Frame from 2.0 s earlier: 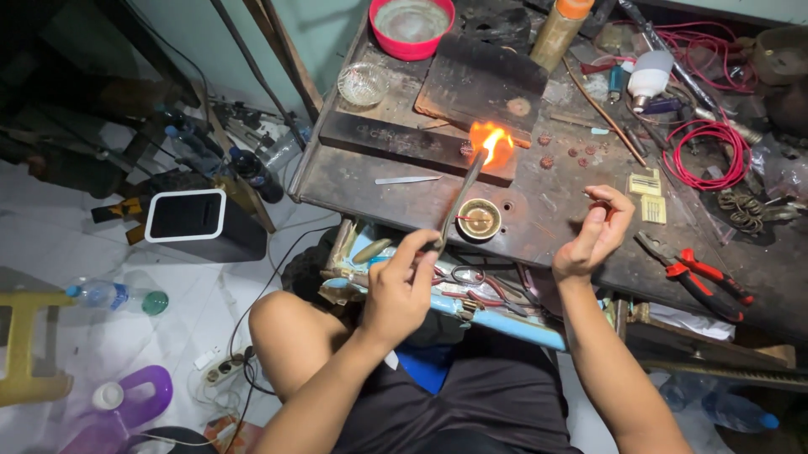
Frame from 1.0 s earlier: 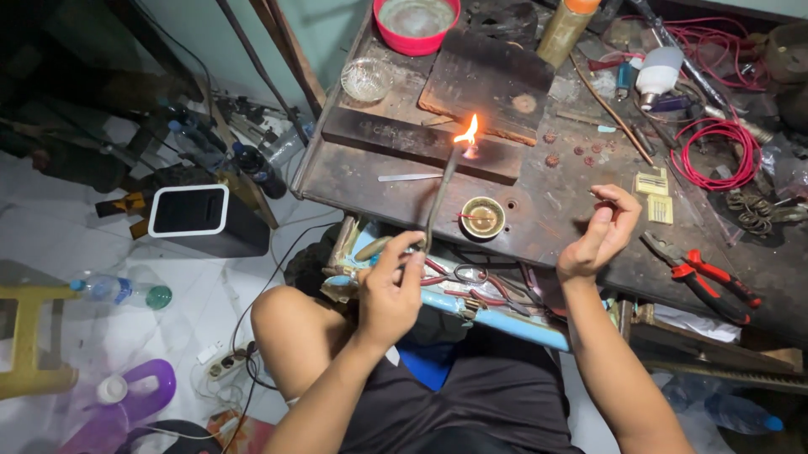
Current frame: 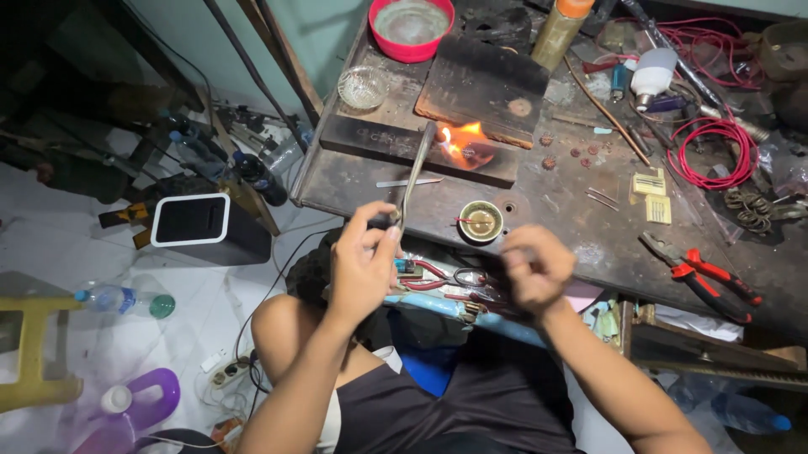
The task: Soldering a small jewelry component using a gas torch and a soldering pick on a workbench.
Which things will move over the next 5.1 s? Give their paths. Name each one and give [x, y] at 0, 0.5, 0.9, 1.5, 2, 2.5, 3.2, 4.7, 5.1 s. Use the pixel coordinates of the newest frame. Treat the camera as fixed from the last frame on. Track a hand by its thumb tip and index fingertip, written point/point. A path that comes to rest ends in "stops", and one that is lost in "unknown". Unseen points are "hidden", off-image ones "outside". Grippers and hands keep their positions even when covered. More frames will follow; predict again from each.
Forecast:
metal gas torch: [401, 217] [414, 208] [425, 219] [415, 203] [422, 231] [399, 213] [384, 205] [393, 229] [442, 247]
left hand: [391, 230]/[395, 212] [403, 224]/[409, 205] [412, 236]/[421, 217] [403, 222]/[409, 202] [412, 252]/[417, 231] [391, 230]/[391, 211] [379, 219]/[376, 203] [387, 244]/[386, 226] [430, 273]/[436, 255]
right hand: [505, 247]/[504, 251] [386, 313]/[400, 338] [374, 301]/[387, 320] [400, 334]/[409, 345] [377, 330]/[383, 332] [409, 399]/[387, 376] [608, 180]/[604, 175] stops

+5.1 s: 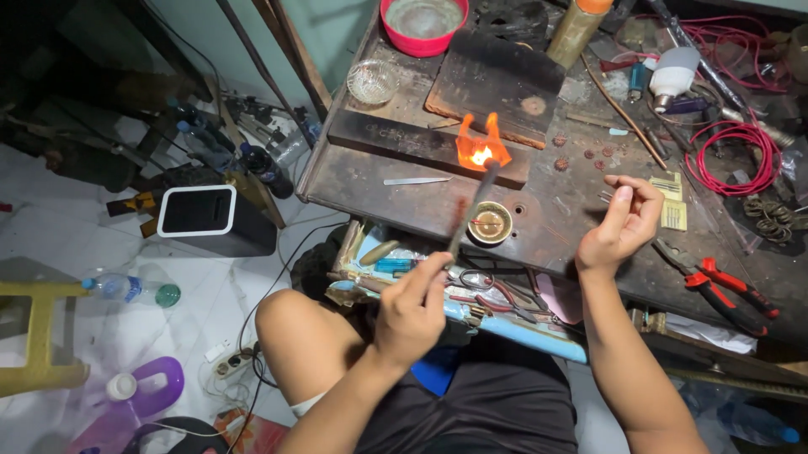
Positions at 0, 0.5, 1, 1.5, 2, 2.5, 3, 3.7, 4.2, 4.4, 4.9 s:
metal gas torch: [453, 248] [448, 217] [391, 203] [429, 244] [479, 254] [410, 205] [424, 242] [433, 245] [385, 207] [387, 201] [409, 231]
left hand: [441, 275]/[447, 256] [444, 233]/[448, 211] [388, 216]/[385, 196] [422, 265]/[423, 251] [458, 283]/[478, 266] [405, 217]/[403, 196] [417, 261]/[417, 245] [426, 263]/[425, 247] [382, 218]/[377, 202] [383, 213]/[379, 196] [404, 247]/[400, 229]

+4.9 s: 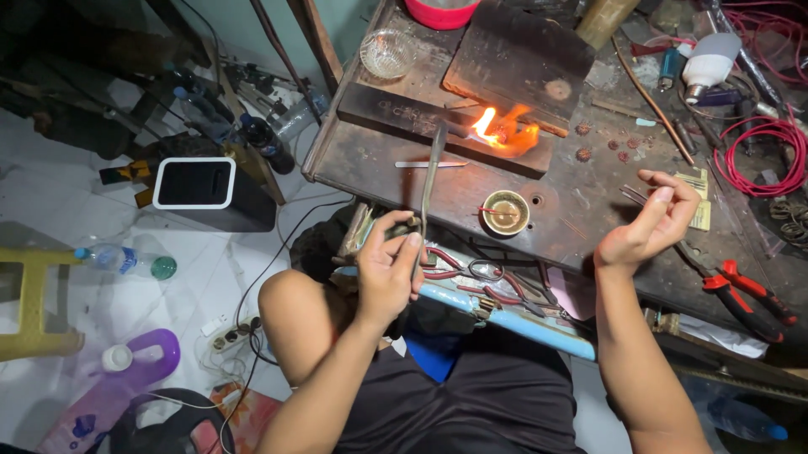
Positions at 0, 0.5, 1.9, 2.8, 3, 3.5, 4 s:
metal gas torch: [422, 219] [417, 209] [411, 205] stops
left hand: [417, 235]/[412, 217] [412, 223]/[407, 205] [407, 216]/[403, 195] stops

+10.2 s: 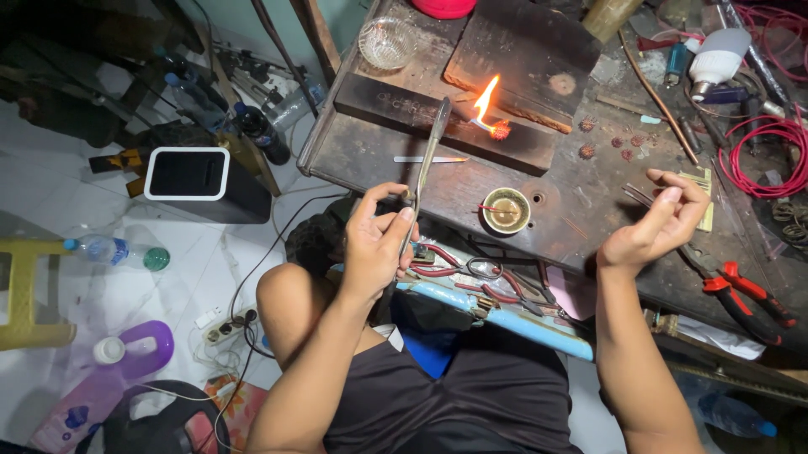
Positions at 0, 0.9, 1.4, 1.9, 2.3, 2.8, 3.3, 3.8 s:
metal gas torch: [415, 199] [466, 215] [462, 217] [488, 238] [502, 241] [510, 238] [512, 236] [504, 237]
left hand: [409, 210]/[408, 192] [455, 228]/[464, 211] [445, 235]/[457, 217] [452, 272]/[483, 250] [465, 281]/[501, 256] [470, 282]/[513, 249] [475, 282]/[519, 247] [467, 280]/[510, 248]

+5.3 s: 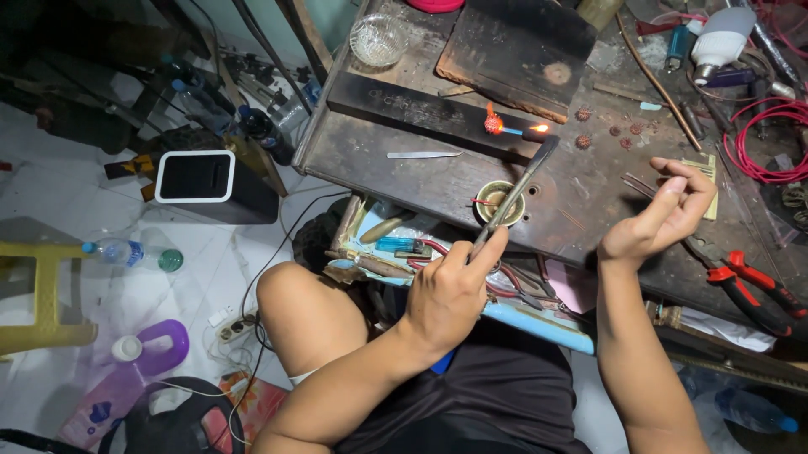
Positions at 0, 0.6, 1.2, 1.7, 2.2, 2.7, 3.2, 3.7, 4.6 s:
left hand: [459, 269]/[504, 231] [466, 272]/[510, 238] [463, 266]/[508, 230] [466, 265]/[510, 233] [476, 265]/[514, 239] [465, 268]/[512, 232] [468, 262]/[510, 231] [467, 265]/[509, 230] [477, 266]/[512, 243]

